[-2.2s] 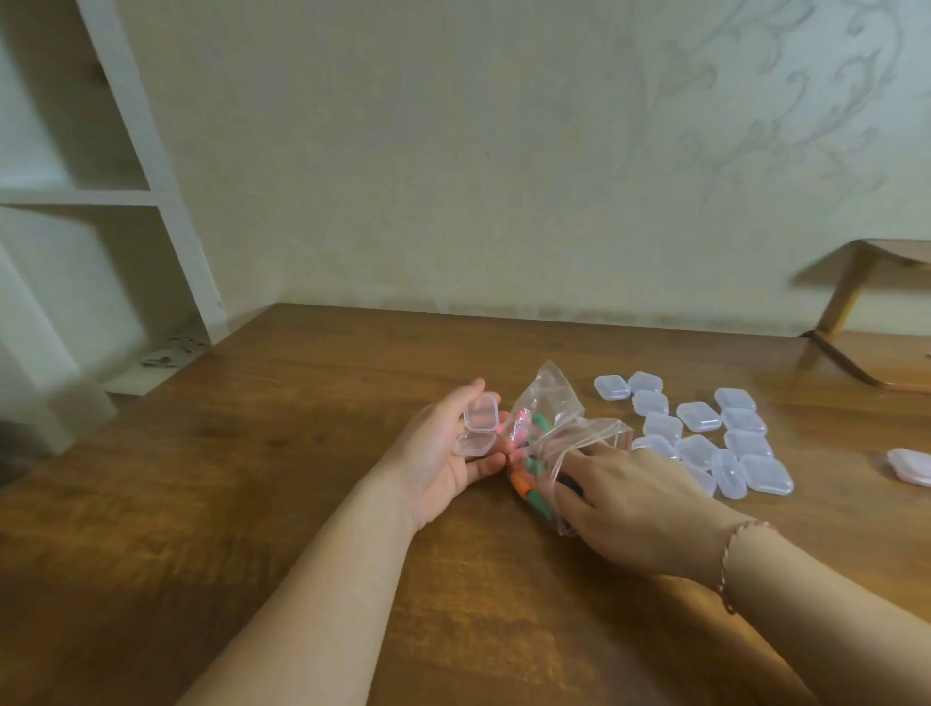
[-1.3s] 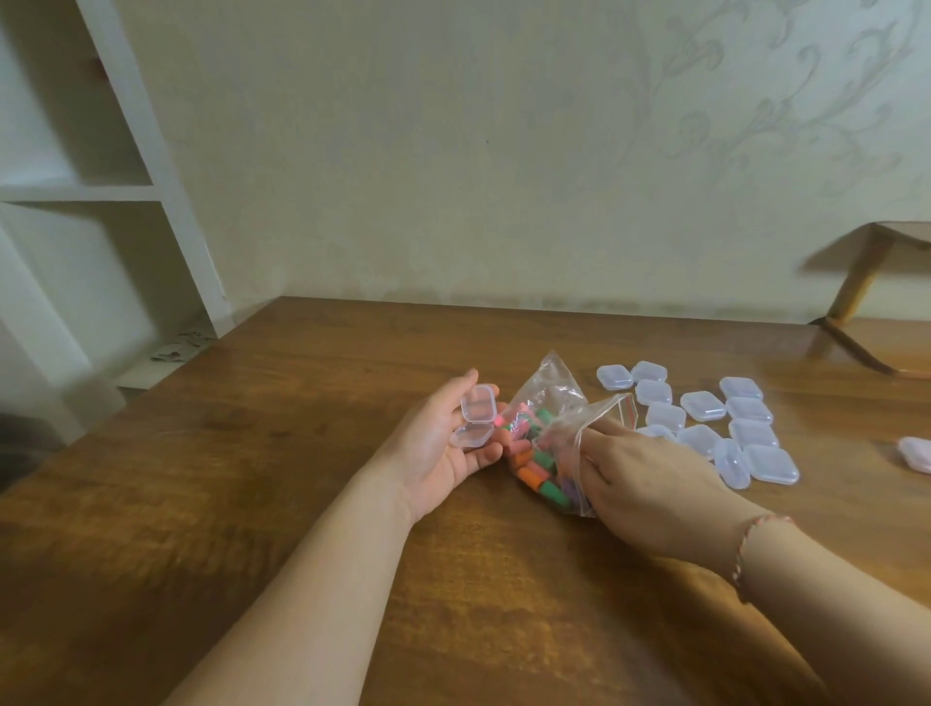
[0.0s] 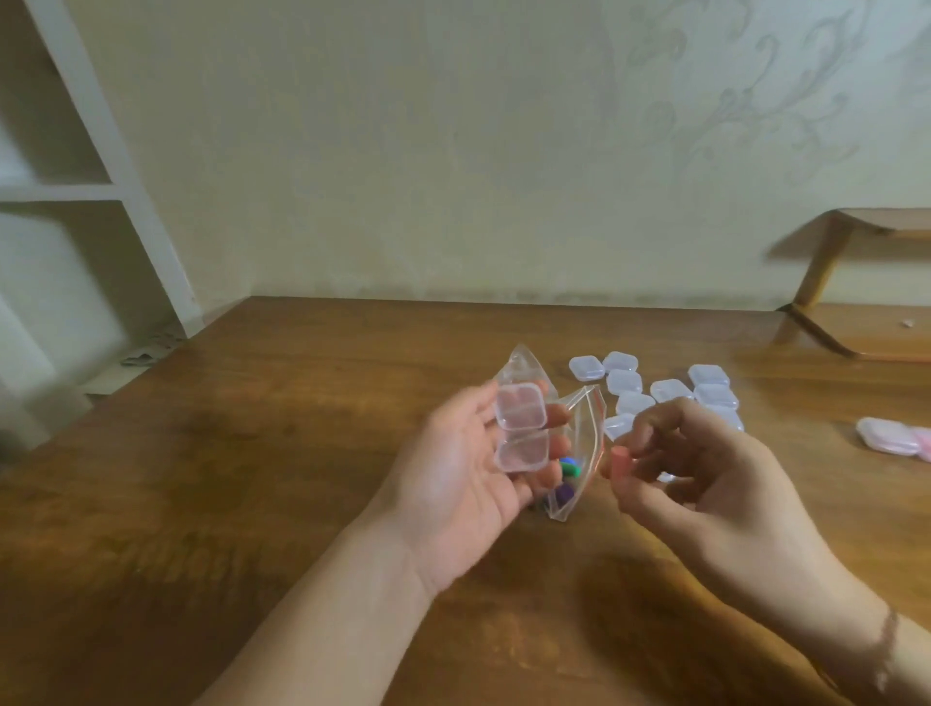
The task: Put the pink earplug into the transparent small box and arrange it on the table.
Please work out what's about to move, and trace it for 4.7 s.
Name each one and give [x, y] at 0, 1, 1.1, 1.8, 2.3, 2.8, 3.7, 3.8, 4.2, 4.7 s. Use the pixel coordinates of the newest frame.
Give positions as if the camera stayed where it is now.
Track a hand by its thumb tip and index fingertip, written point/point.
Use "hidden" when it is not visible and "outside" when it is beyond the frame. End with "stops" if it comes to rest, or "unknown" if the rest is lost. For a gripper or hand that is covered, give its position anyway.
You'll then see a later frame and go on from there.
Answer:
small clear plastic box: [521, 429] [573, 472] [559, 458] [448, 401] [470, 413] [545, 430] [591, 471] [584, 463] [578, 445] [578, 459]
pink foam earplug: [621, 466] [579, 495] [569, 479] [448, 423] [467, 434] [539, 460] [579, 493] [574, 485] [567, 465] hidden
pink foam earplug: hidden hidden hidden hidden hidden [608, 439] [605, 490] [600, 479] [590, 457] hidden
left hand: [501, 379]/[550, 388] [566, 422]/[609, 433] [549, 411]/[588, 418] [433, 369]/[465, 371] [467, 377]/[482, 366] [561, 488]/[560, 373] [599, 526]/[614, 426] [595, 516]/[609, 430] [583, 492]/[598, 422] [579, 477]/[588, 418]
right hand: [605, 478]/[627, 461] [632, 464]/[619, 450] [637, 459]/[630, 450] [581, 455]/[537, 438] [581, 442]/[546, 429] [610, 457]/[600, 416] [605, 483]/[596, 477] [612, 475]/[604, 475] [611, 504]/[602, 402] [598, 495]/[591, 474]

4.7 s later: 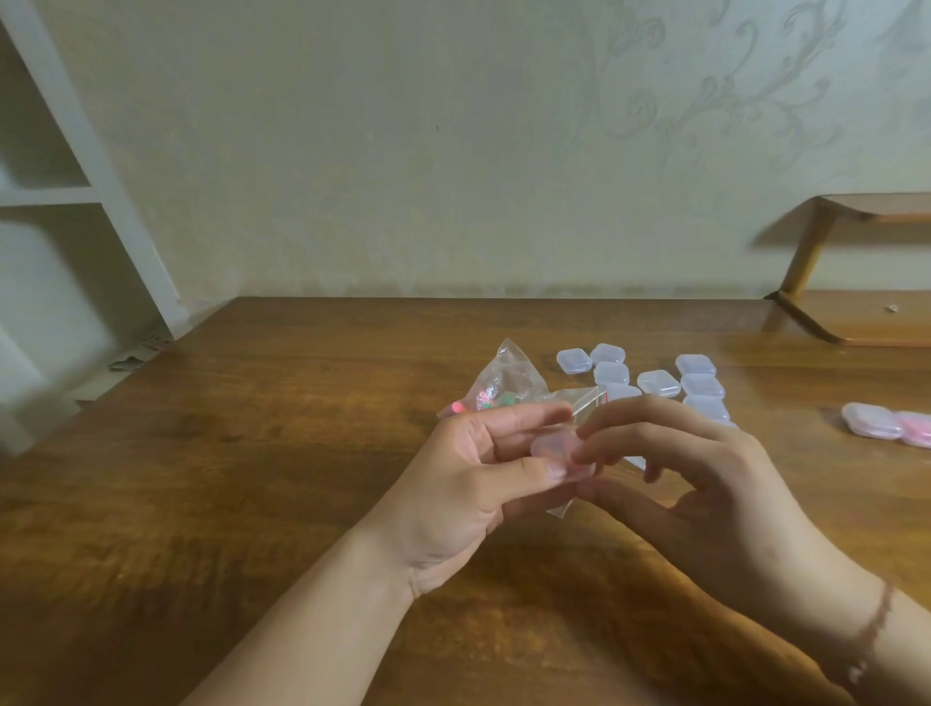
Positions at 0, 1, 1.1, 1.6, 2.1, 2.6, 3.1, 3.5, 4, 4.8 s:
small clear plastic box: [560, 453] [824, 446] [891, 464] outside outside stops
small clear plastic box: hidden hidden [649, 450] [649, 450] [649, 450] [638, 460] [606, 457] [619, 438] [630, 440] [617, 438]
left hand: [561, 471]/[570, 412] [850, 457]/[809, 413] [915, 460]/[881, 422] outside [745, 490]/[740, 510] [496, 370]/[536, 400] [584, 406]/[648, 441] [597, 401]/[638, 408] [600, 402]/[646, 411] [650, 458]/[632, 418]
right hand: [578, 488]/[572, 467] [819, 478]/[838, 434] [880, 488]/[899, 445] outside [733, 449]/[723, 404] [625, 486]/[621, 451] [643, 485]/[628, 445] [644, 454]/[638, 412] [660, 455]/[646, 409] [658, 444]/[656, 448]

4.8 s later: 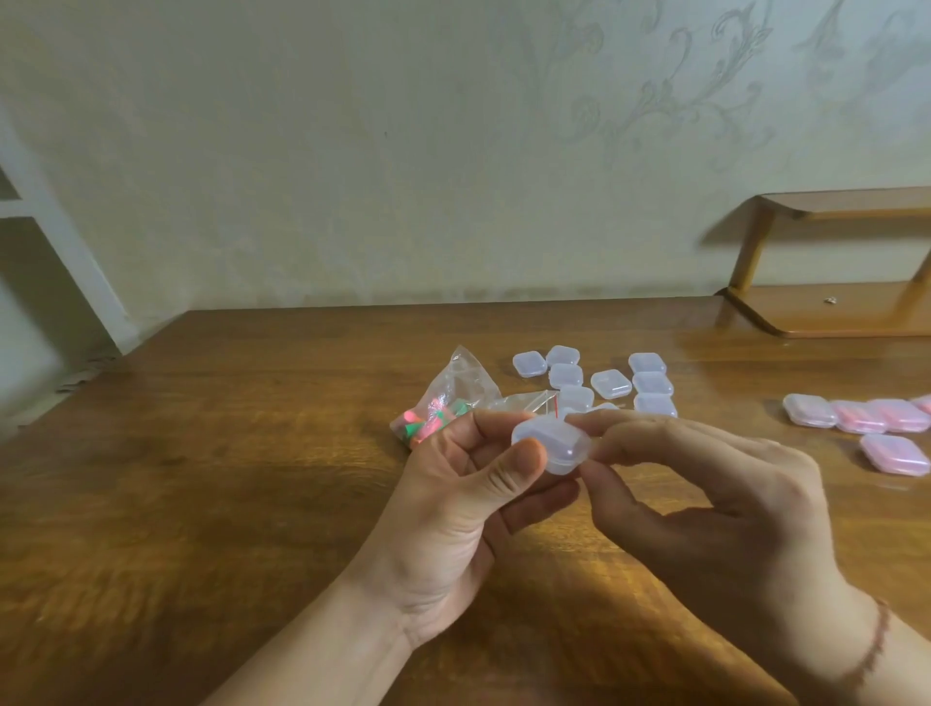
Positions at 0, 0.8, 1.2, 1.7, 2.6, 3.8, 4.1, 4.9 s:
small clear plastic box: [550, 444] [553, 444] [561, 472] [368, 415] [401, 424] [407, 433] [414, 415] [506, 490]
pink foam earplug: hidden hidden hidden hidden hidden [486, 429] [557, 456] [501, 512]
clear zip bag of colorful earplugs: [455, 400] [455, 400] [455, 400] [455, 400] [455, 400] [471, 450] [446, 406] [446, 406]
left hand: [565, 466]/[561, 423] [559, 457]/[565, 424] [563, 490]/[593, 445] [378, 377]/[390, 373] [414, 375]/[433, 392] [416, 380]/[438, 407] [417, 355]/[454, 395] [487, 399]/[539, 467]
right hand: [587, 448]/[588, 452] [587, 442]/[594, 452] [599, 424]/[594, 430] [518, 453]/[506, 457] [486, 421]/[488, 442] [503, 428]/[490, 423] [549, 476]/[563, 476] [521, 533]/[518, 529]

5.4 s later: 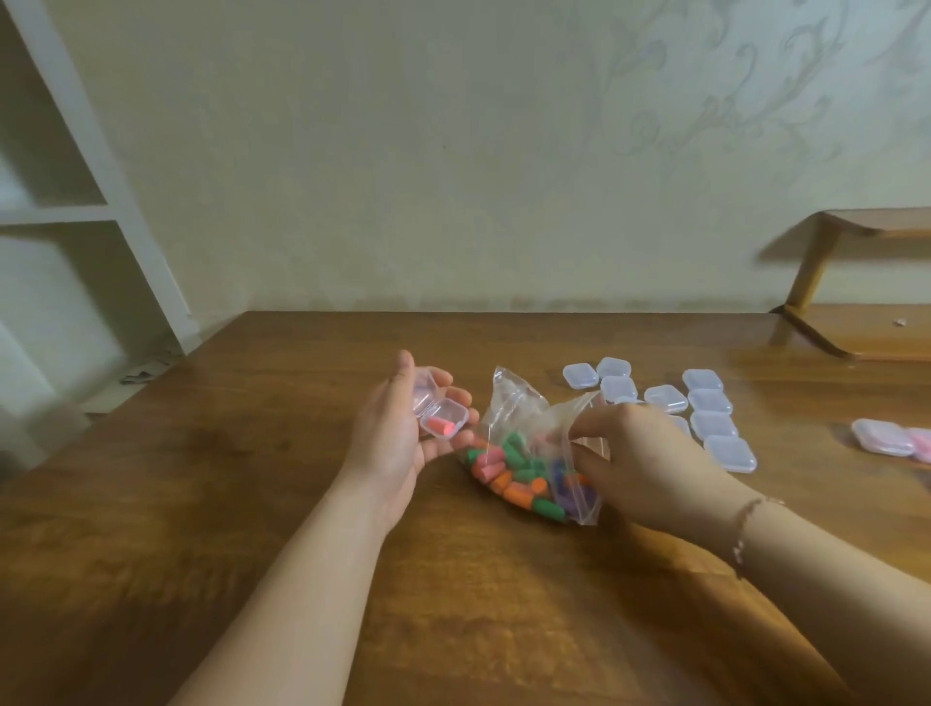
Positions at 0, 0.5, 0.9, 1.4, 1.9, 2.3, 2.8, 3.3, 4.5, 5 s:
small clear plastic box: [436, 408] [441, 410] [551, 468] [568, 493] [580, 490] [603, 464] [614, 465] [665, 452] outside outside
pink foam earplug: [438, 426] [442, 430] [548, 487] [564, 511] [565, 500] [594, 471] [603, 463] [650, 452] hidden hidden
pink foam earplug: hidden hidden [604, 469] [582, 505] [588, 497] [612, 468] [621, 467] [673, 454] hidden hidden
left hand: [410, 351]/[456, 383] [415, 352]/[459, 383] [529, 385]/[584, 444] [556, 410]/[608, 454] [575, 425]/[623, 417] [590, 447]/[619, 446] [615, 465]/[611, 444] [672, 489]/[654, 412] outside [718, 443]/[700, 437]
right hand: [571, 429]/[547, 429] [540, 428]/[539, 440] [612, 524]/[618, 498] [586, 528]/[583, 526] [585, 547]/[576, 464] [616, 499]/[619, 458] [636, 475]/[621, 442] [682, 489]/[668, 414] outside [754, 424]/[735, 425]

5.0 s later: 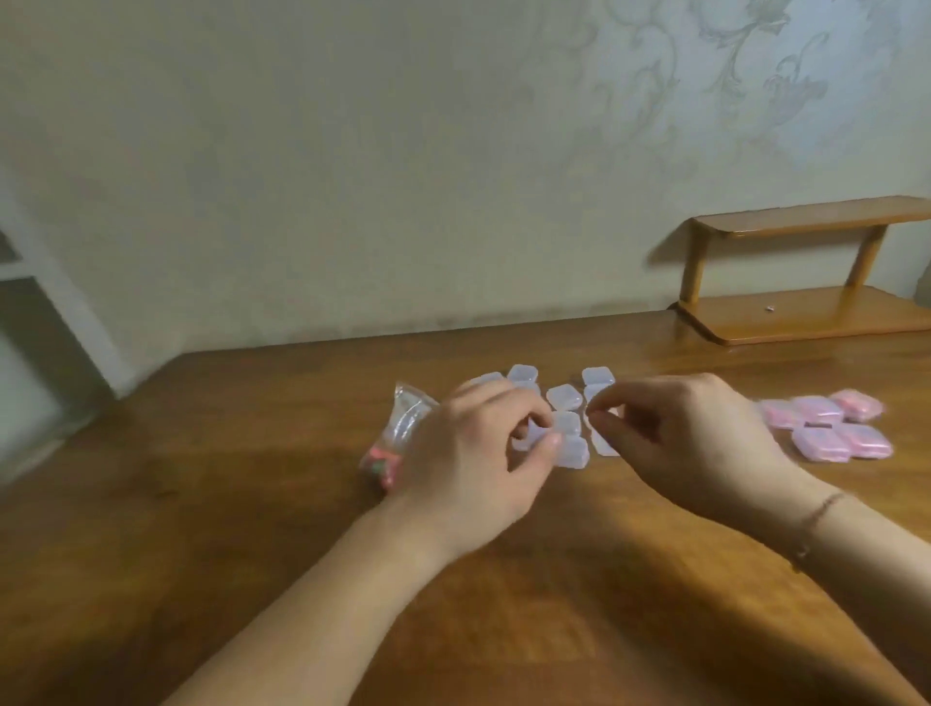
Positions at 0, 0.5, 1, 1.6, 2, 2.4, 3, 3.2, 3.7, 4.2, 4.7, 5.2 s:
small clear plastic box: [570, 451] [570, 451] [509, 442] [470, 451] [459, 464] [457, 450] [456, 457] [452, 454] [482, 484] [338, 401] [338, 433] [351, 440]
left hand: [558, 431]/[549, 427] [387, 420]/[376, 393] [418, 426]/[441, 421] [427, 440]/[476, 416] [422, 460]/[460, 427] [431, 438]/[486, 419] [443, 478]/[462, 433] [437, 476]/[458, 434] [478, 515]/[502, 471] [346, 389]/[378, 380] [352, 412]/[363, 412] [364, 414]/[380, 416]
right hand: [593, 411]/[585, 414] [546, 453]/[554, 412] [490, 463]/[490, 415] [469, 465]/[465, 429] [450, 488]/[454, 435] [469, 474]/[469, 421] [482, 460]/[490, 458] [479, 458]/[483, 455] [480, 445]/[493, 436] [497, 450]/[491, 449] [435, 450]/[440, 480] [433, 454]/[438, 476]

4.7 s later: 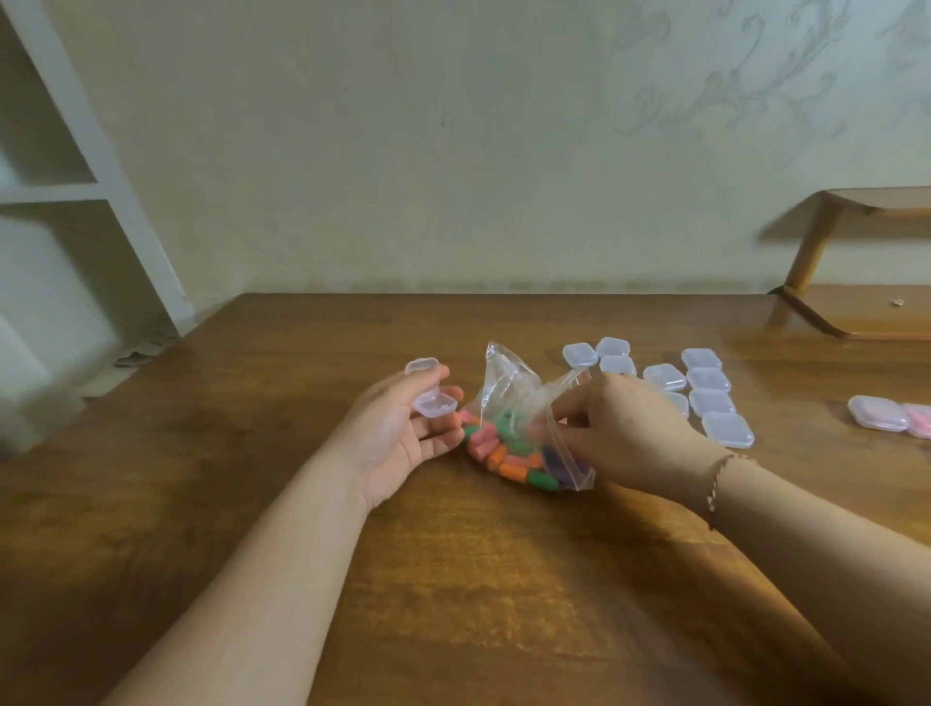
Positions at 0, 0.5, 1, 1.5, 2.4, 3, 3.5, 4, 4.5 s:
small clear plastic box: [429, 390] [443, 398] [459, 402] [470, 403] [567, 445] [545, 432] [471, 411] [477, 415] [479, 413]
pink foam earplug: hidden hidden hidden hidden [577, 451] [538, 439] [471, 420] stops
clear zip bag of colorful earplugs: [521, 429] [521, 429] [525, 434] [536, 439] [557, 441] [557, 441] [557, 441] [557, 441] [544, 432]
left hand: [451, 368]/[455, 371] [465, 372]/[475, 376] [480, 374]/[491, 378] [443, 336]/[506, 380] [542, 364]/[595, 383] [543, 377]/[571, 378] [490, 376]/[504, 384] [489, 366]/[507, 384] [472, 351]/[508, 382]
right hand: [540, 419]/[553, 453] [533, 423]/[548, 448] [521, 431]/[520, 436] [523, 439]/[536, 449] [598, 444]/[590, 458] [616, 461]/[604, 460] [563, 435]/[548, 447] [547, 447]/[541, 451] [549, 432]/[551, 438]

